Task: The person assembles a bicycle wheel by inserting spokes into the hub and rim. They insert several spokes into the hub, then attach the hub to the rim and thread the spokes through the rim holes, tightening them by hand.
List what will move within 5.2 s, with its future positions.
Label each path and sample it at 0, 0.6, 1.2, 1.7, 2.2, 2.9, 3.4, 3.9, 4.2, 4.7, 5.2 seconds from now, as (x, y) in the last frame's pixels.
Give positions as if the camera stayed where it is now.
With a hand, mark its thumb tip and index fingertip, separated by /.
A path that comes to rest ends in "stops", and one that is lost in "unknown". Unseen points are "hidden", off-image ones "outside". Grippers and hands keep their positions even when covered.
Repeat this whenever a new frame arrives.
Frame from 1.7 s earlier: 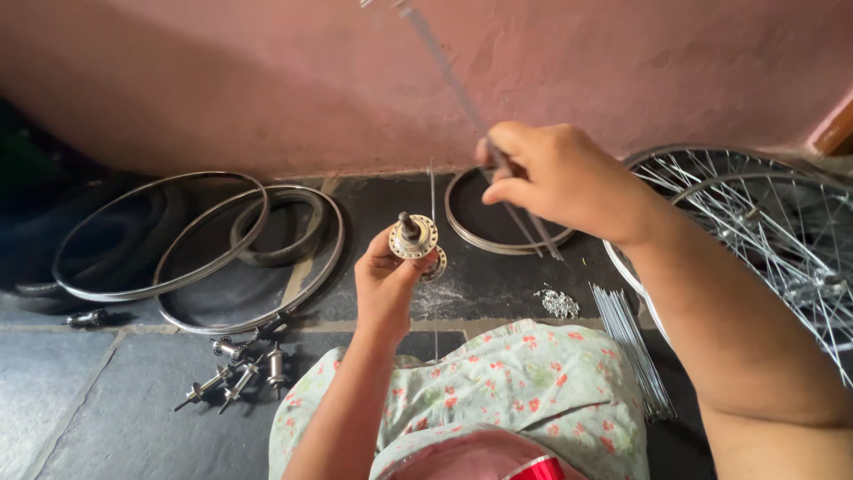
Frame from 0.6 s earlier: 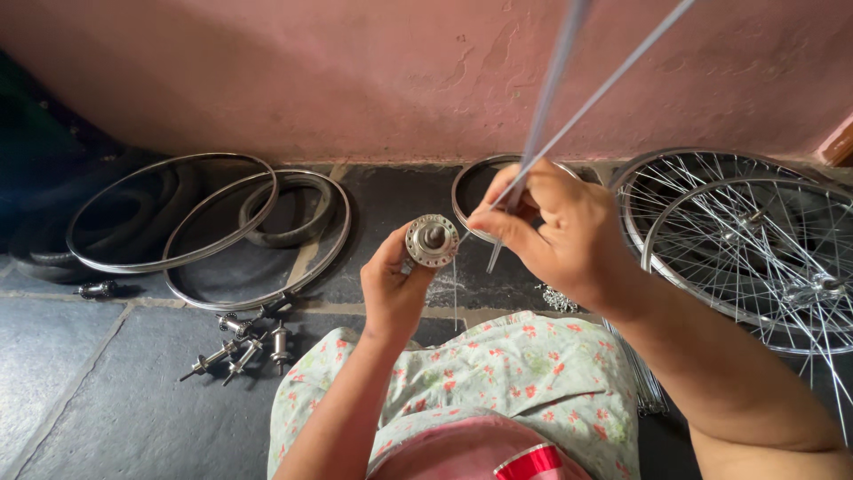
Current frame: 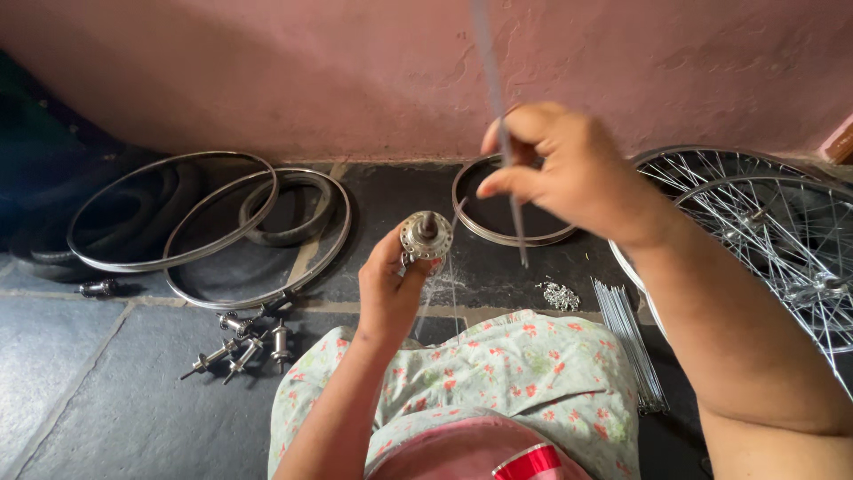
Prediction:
metal wheel hub: (425, 237) (417, 246) (420, 257) (414, 257) (419, 255) (421, 267) (426, 266) (438, 266) (440, 267) (426, 256) (430, 257)
small bunch of spokes: (501, 131) (620, 158) (622, 162) (565, 132) (598, 148) (614, 217) (618, 225) (545, 174) (428, 188) (547, 171) (557, 174)
single metal spoke: hidden hidden hidden hidden hidden (408, 198) (414, 194) (424, 210) (411, 207) (405, 214) (404, 205)
left hand: (427, 257)/(421, 222) (437, 261)/(421, 237) (436, 265)/(418, 244) (427, 255)/(419, 247) (448, 272)/(438, 240) (445, 276)/(436, 237) (449, 272)/(439, 237) (456, 280)/(453, 248) (452, 279)/(448, 247) (443, 273)/(435, 236) (444, 270)/(436, 232)
right hand: (484, 184)/(490, 153) (506, 203)/(544, 182) (524, 189)/(571, 171) (520, 161)/(546, 144) (527, 185)/(544, 171) (516, 253)/(514, 237) (506, 264)/(500, 247) (475, 256)/(476, 238) (454, 257)/(453, 238) (504, 218)/(517, 196) (477, 235)/(491, 208)

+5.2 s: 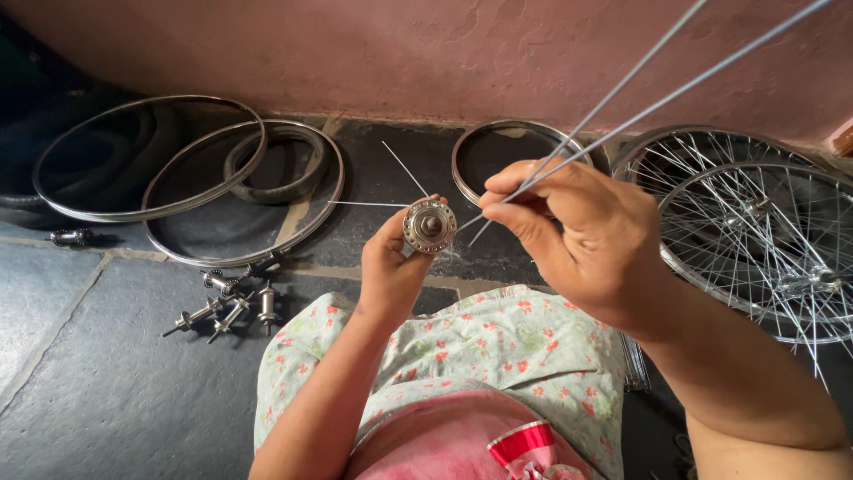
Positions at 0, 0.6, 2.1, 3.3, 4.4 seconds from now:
small bunch of spokes: (586, 147) (497, 168) (446, 283) (437, 275) hidden
single metal spoke: (405, 169) (393, 170) (369, 178) (364, 174) (338, 166)
left hand: (443, 241)/(437, 201) (432, 248)/(434, 202) (425, 243)/(417, 198) (421, 235)/(415, 195) (410, 233)/(405, 185)
right hand: (489, 209)/(508, 180) (476, 205)/(476, 174) (545, 199)/(556, 152) (630, 343)/(641, 348) (761, 357)/(747, 337)

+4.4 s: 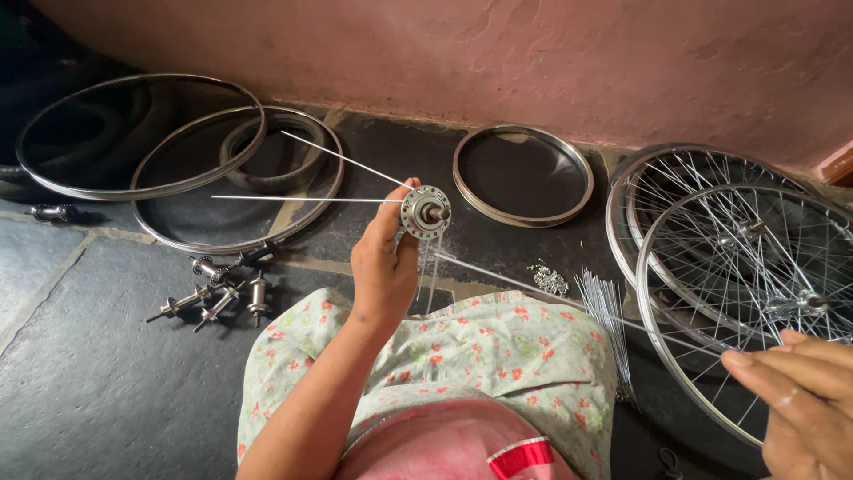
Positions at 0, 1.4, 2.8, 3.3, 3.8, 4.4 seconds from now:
single metal spoke: (613, 317) (605, 282) hidden hidden hidden hidden
single metal spoke: (344, 159) (337, 162) (340, 189) (338, 190) (328, 189) (331, 193)
left hand: (412, 232)/(410, 184) (404, 236)/(408, 188) (420, 269)/(407, 187) (425, 271)/(402, 189) (421, 272)/(396, 189) (428, 274)/(402, 188)
right hand: (754, 378)/(741, 357) (785, 375)/(733, 325) (603, 343)/(610, 345) (617, 357)/(619, 367) (631, 364)/(631, 369) (729, 256)/(709, 257)

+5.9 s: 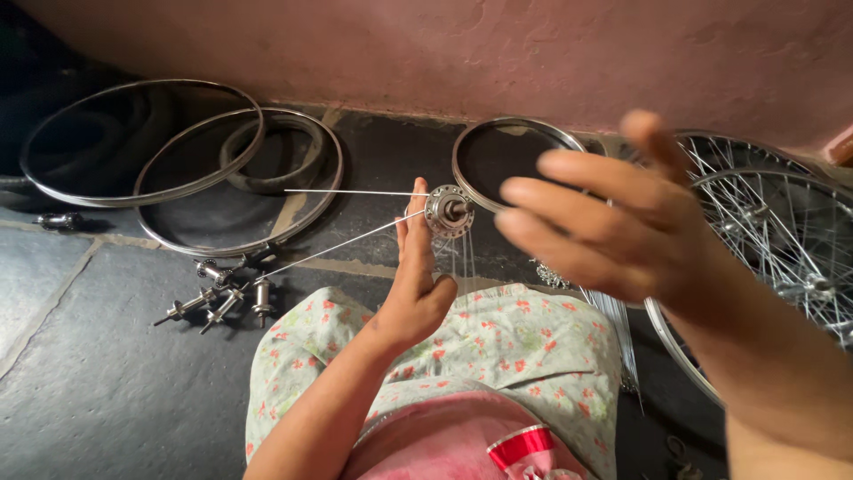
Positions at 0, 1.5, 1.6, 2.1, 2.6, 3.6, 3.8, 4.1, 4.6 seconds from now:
metal wheel hub: (448, 212) (434, 213) (435, 212) (429, 217) (430, 219) (431, 225) (431, 225) (431, 224) (442, 231)
single metal spoke: hidden (629, 287) (623, 268) (588, 258) (585, 247) (594, 239) (592, 248) (595, 255) (571, 299)
single metal spoke: (355, 192) (347, 181) (344, 185) (321, 222) (316, 220) (329, 223) (334, 223) (337, 224) (349, 200)
left hand: (443, 281)/(418, 191) (442, 236)/(416, 192) (446, 240)/(423, 194) (448, 245)/(413, 208) (450, 245)/(412, 205) (452, 252)/(414, 215) (454, 253)/(418, 217) (450, 252)/(419, 216) (457, 260)/(427, 213)
right hand: (522, 221)/(507, 227) (666, 336)/(661, 336) (690, 321)/(679, 319) (733, 270)/(693, 268) (695, 246)/(660, 256) (581, 244)/(564, 245) (575, 255)/(561, 258) (632, 264)/(597, 260) (685, 360)/(661, 329)

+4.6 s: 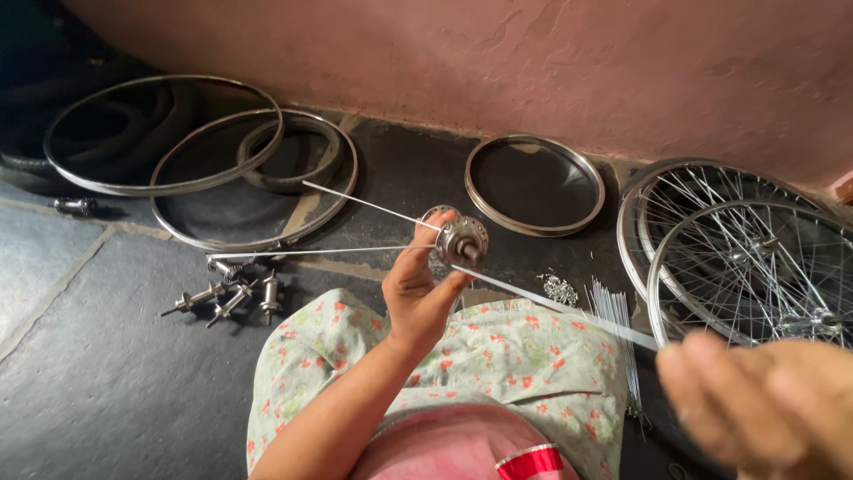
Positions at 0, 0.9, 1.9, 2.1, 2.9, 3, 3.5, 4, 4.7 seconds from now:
metal wheel hub: (460, 241) (444, 248) (442, 239) (443, 241) (444, 237) (444, 235) (454, 217) (476, 176) (487, 221)
single metal spoke: (586, 317) (620, 283) (610, 303) (612, 306) (620, 307) (622, 311) (635, 236) (610, 143) (562, 175)
single metal spoke: (371, 205) (404, 190) (391, 196) (382, 193) (383, 190) (386, 195) (407, 143) (428, 109) (452, 141)
left hand: (472, 271)/(446, 224) (451, 279)/(443, 223) (458, 273)/(438, 217) (455, 273)/(432, 216) (454, 268)/(440, 215) (452, 267)/(443, 217) (459, 251)/(458, 191) (479, 208)/(477, 151) (466, 238)/(492, 192)
right hand: (699, 385)/(676, 353) (762, 347)/(742, 345) (729, 353)/(712, 355) (735, 363)/(717, 363) (762, 365)/(740, 365) (766, 360)/(753, 362) (639, 309)/(644, 293) (526, 237)/(524, 227) (500, 242)/(509, 215)

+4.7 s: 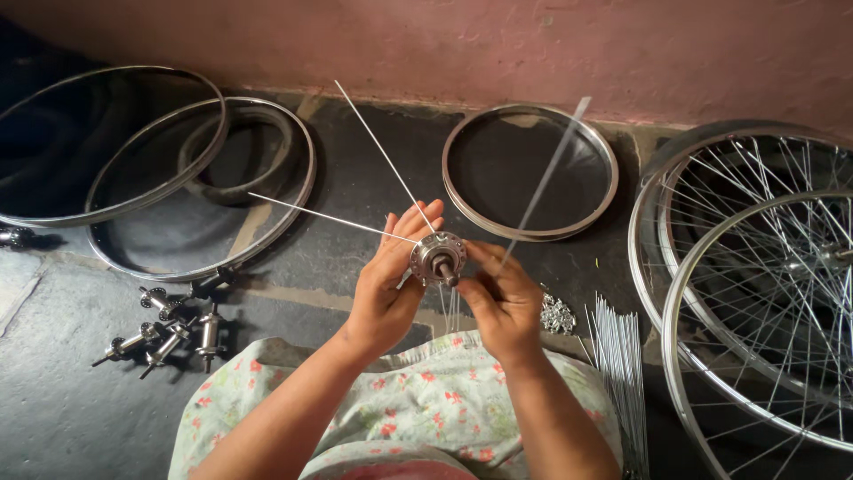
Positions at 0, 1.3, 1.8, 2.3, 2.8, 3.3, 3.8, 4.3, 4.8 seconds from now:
metal wheel hub: (439, 259) (430, 265) (426, 274) (432, 285) (433, 287) (448, 295) (436, 282) (430, 282) (427, 277)
single metal spoke: (540, 189) (477, 239) (518, 234) (555, 229) (492, 194) (487, 193) (436, 329) (441, 319) (527, 381)
single metal spoke: (384, 155) (436, 163) (460, 201) (491, 234) (482, 243) (481, 252) hidden hidden hidden
left hand: (415, 278)/(440, 223) (429, 296)/(444, 244) (425, 304)/(441, 256) (423, 317)/(450, 271) (457, 322)/(449, 268) (472, 329)/(460, 270) (459, 309)/(443, 257) (449, 302)/(438, 271) (444, 300)/(432, 266)
right hand: (459, 281)/(469, 246) (454, 282)/(454, 265) (462, 278)/(462, 257) (485, 236)/(481, 227) (505, 230)/(502, 222) (488, 235)/(486, 229) (465, 248)/(458, 239) (447, 279)/(444, 251) (451, 279)/(446, 274)

